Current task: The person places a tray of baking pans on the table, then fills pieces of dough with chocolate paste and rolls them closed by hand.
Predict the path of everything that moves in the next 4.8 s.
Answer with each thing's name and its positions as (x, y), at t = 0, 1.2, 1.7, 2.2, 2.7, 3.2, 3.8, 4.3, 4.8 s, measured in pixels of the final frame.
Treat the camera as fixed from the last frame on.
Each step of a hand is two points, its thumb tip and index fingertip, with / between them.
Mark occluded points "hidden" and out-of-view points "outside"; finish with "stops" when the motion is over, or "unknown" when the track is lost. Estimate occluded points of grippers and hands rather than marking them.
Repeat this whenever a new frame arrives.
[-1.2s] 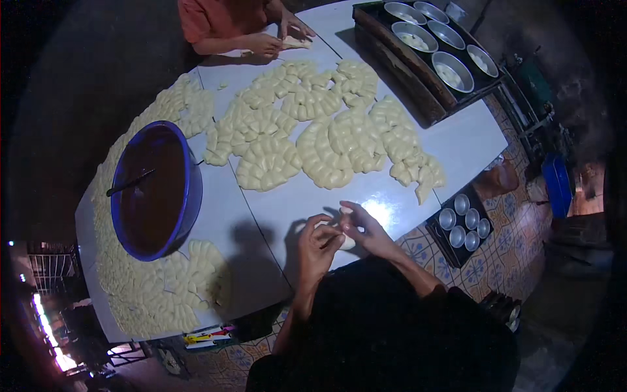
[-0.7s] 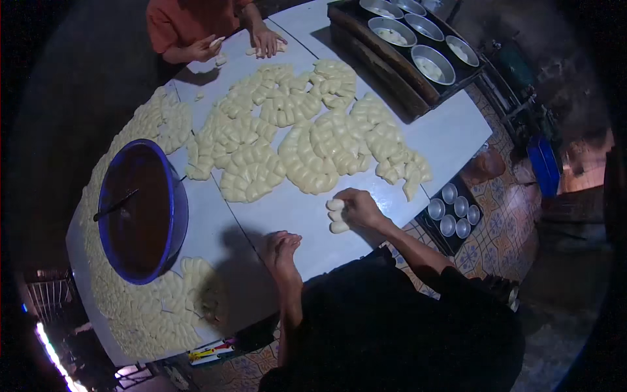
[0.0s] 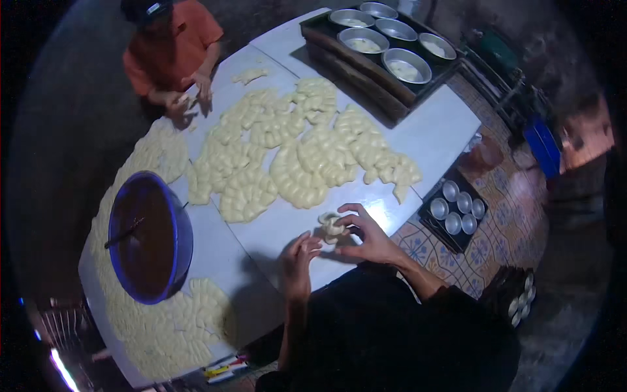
small pale dough piece: (332, 228) (177, 233) (265, 238) (310, 251) (347, 227) stops
small pale dough piece: hidden hidden hidden hidden hidden (377, 169) (292, 246) (166, 231) (261, 232)
left hand: (307, 242)/(310, 233) (159, 224)/(181, 236) (278, 244)/(270, 230) (306, 245)/(300, 239) (307, 252)/(292, 238) (301, 247)/(298, 240) (288, 245)/(289, 238) (153, 231)/(170, 222) (206, 238)/(246, 219)
right hand: (342, 237)/(340, 224) (275, 237)/(268, 204) (288, 236)/(281, 229) (316, 244)/(308, 235) (355, 230)/(353, 216) (368, 176)/(371, 168) (290, 235)/(280, 225) (286, 250)/(274, 208) (275, 227)/(269, 222)

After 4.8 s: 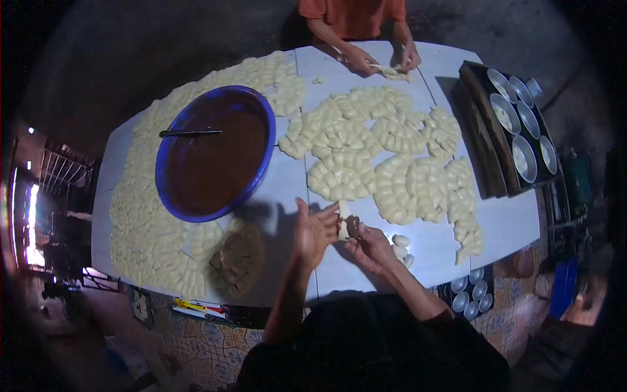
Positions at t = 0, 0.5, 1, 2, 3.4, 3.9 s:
small pale dough piece: (346, 221) (379, 249) hidden hidden (410, 260) hidden
small pale dough piece: (462, 255) (462, 255) (462, 255) (415, 258) (337, 213) (373, 250)
left hand: (292, 196)/(335, 201) (371, 252)/(374, 246) (391, 278)/(384, 237) (373, 252)/(374, 242) (282, 183)/(322, 193) (365, 251)/(365, 242)
right hand: (360, 225)/(351, 215) (382, 246)/(381, 241) (394, 275)/(384, 266) (413, 267)/(413, 256) (361, 228)/(351, 216) (374, 247)/(373, 238)

